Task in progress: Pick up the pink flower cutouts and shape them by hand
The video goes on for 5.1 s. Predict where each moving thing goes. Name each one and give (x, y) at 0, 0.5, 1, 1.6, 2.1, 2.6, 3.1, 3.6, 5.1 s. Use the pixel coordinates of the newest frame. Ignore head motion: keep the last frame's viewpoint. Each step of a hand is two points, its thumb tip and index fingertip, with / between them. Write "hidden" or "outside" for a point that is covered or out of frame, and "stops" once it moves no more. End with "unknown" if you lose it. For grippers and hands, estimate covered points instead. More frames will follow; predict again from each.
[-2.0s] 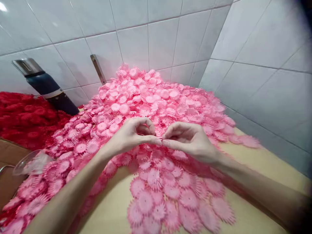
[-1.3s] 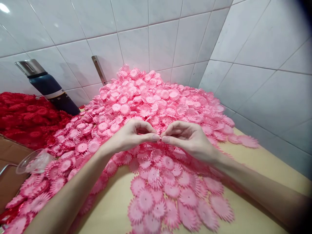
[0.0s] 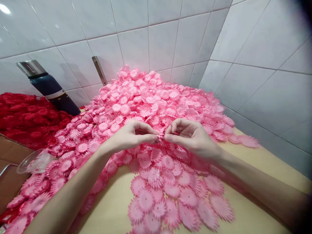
pink flower cutout: (161, 136) (162, 135) (161, 135) (163, 135) (164, 136) (166, 136) (166, 137) (168, 134) (168, 129)
left hand: (160, 140)/(161, 140) (156, 134)/(153, 140) (157, 137)/(160, 143) (164, 139)/(161, 144) (166, 140)/(162, 143) (165, 139)/(161, 146) (166, 138)/(157, 146) (166, 136)/(158, 143) (168, 131)/(168, 137)
right hand: (165, 139)/(171, 135) (171, 133)/(173, 136) (166, 142)/(162, 140) (165, 142)/(164, 140) (165, 143)/(166, 144) (164, 145)/(167, 142) (168, 138)/(171, 142) (171, 135)/(178, 140) (172, 132)/(177, 138)

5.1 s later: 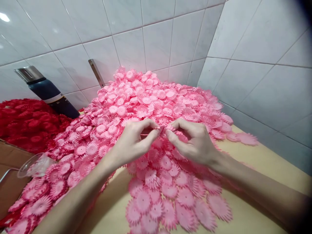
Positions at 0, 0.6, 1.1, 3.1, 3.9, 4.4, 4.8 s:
pink flower cutout: (163, 130) (159, 132) (160, 134) (239, 83) (160, 125) (163, 128) (161, 132)
left hand: (163, 132)/(163, 138) (162, 134)/(157, 142) (166, 129)/(155, 139) (152, 129)/(153, 149) (166, 121)/(166, 122) (169, 131)/(164, 131) (166, 136)/(159, 135)
right hand: (168, 132)/(172, 139) (164, 134)/(161, 134) (164, 131)/(167, 133) (220, 72)/(215, 93) (157, 129)/(157, 126) (161, 129)/(166, 141) (158, 130)/(167, 144)

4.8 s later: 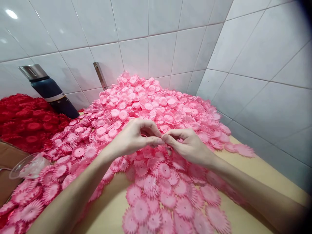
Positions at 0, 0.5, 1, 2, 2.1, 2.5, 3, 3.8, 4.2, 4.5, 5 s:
pink flower cutout: (163, 138) (165, 138) (161, 141) (161, 131) (163, 131) (163, 130) (159, 163) (165, 135) (165, 137) (162, 139) (161, 141)
left hand: (168, 143)/(161, 142) (165, 136)/(162, 138) (169, 150)/(166, 148) (156, 126)/(157, 131) (156, 125)/(157, 131) (157, 127)/(158, 132) (133, 107)/(135, 111) (162, 136)/(168, 136) (167, 140)/(168, 139) (170, 148)/(163, 145) (163, 151)/(159, 150)
right hand: (160, 137)/(168, 151) (161, 144)/(161, 146) (160, 139)/(171, 153) (162, 140)/(161, 142) (163, 138)/(164, 140) (161, 138)/(167, 141) (167, 159)/(172, 171) (162, 141)/(164, 136) (161, 140)/(160, 133) (160, 137)/(161, 130) (157, 143)/(160, 139)

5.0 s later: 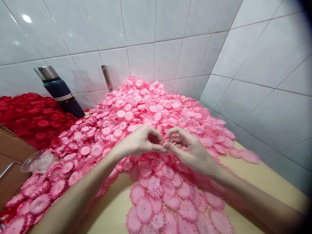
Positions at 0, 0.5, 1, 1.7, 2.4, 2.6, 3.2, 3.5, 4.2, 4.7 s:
pink flower cutout: (166, 142) (163, 142) (161, 142) (164, 139) (178, 134) (175, 131) (169, 135) (171, 133) (166, 135) (169, 137)
left hand: (168, 152)/(164, 151) (160, 143)/(156, 149) (157, 144)/(155, 150) (163, 141)/(157, 148) (152, 130)/(154, 139) (158, 124)/(149, 135) (168, 141)/(152, 148) (165, 144)/(153, 154) (165, 137)/(162, 136) (166, 134)/(168, 132)
right hand: (162, 144)/(165, 140) (163, 144)/(162, 135) (161, 146)/(160, 137) (165, 144)/(166, 140) (179, 130)/(192, 131) (177, 132)/(182, 129) (169, 137)/(179, 136) (176, 128)/(190, 127) (166, 144)/(167, 128) (169, 140)/(185, 141)

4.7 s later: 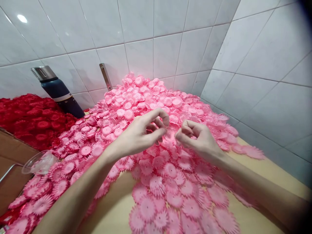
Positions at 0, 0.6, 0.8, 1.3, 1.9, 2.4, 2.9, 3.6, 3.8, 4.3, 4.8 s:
pink flower cutout: (171, 135) (179, 138) (172, 139) (171, 132) (169, 137) (172, 139) (173, 137) (168, 143) (171, 143) (169, 146) (168, 146)
left hand: (168, 132)/(170, 130) (172, 126)/(178, 128) (175, 129)/(183, 130) (176, 129)/(174, 140) (159, 133)/(168, 134) (168, 135)/(168, 131) (178, 139)/(173, 138) (172, 144)/(168, 140) (175, 151)/(170, 142) (177, 163)/(167, 156) (174, 156)/(160, 159)
right hand: (171, 138)/(187, 139) (169, 148)/(190, 141) (166, 156)/(176, 147) (174, 135)/(177, 124) (169, 138)/(174, 131) (166, 143)/(169, 129) (168, 141)/(165, 133) (166, 149)/(166, 142) (166, 143)/(174, 139) (165, 149)/(179, 143) (166, 145)/(173, 143)

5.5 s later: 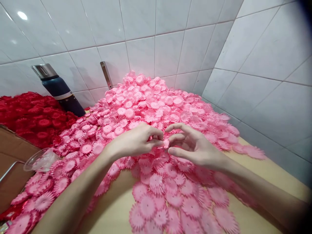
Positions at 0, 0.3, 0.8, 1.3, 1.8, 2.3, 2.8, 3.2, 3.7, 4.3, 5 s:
pink flower cutout: (165, 144) (165, 145) (164, 148) (165, 147) (168, 143) (168, 142) (171, 141) (170, 144) (171, 145) (169, 136) (165, 139)
left hand: (162, 144)/(159, 151) (163, 146)/(160, 153) (163, 147)/(163, 152) (164, 148)/(165, 152) (165, 145)/(167, 143) (170, 146)/(170, 146) (175, 148)/(169, 140) (178, 159)/(170, 156) (180, 149)/(170, 158) (164, 132)/(161, 137) (143, 110)/(140, 115)
right hand: (168, 150)/(165, 133) (168, 148)/(166, 133) (168, 153)/(164, 137) (168, 153)/(169, 139) (166, 150)/(170, 137) (165, 149)/(167, 137) (168, 140)/(169, 133) (167, 146)/(178, 144) (168, 145)/(178, 145) (168, 137)/(173, 127) (171, 150)/(167, 147)

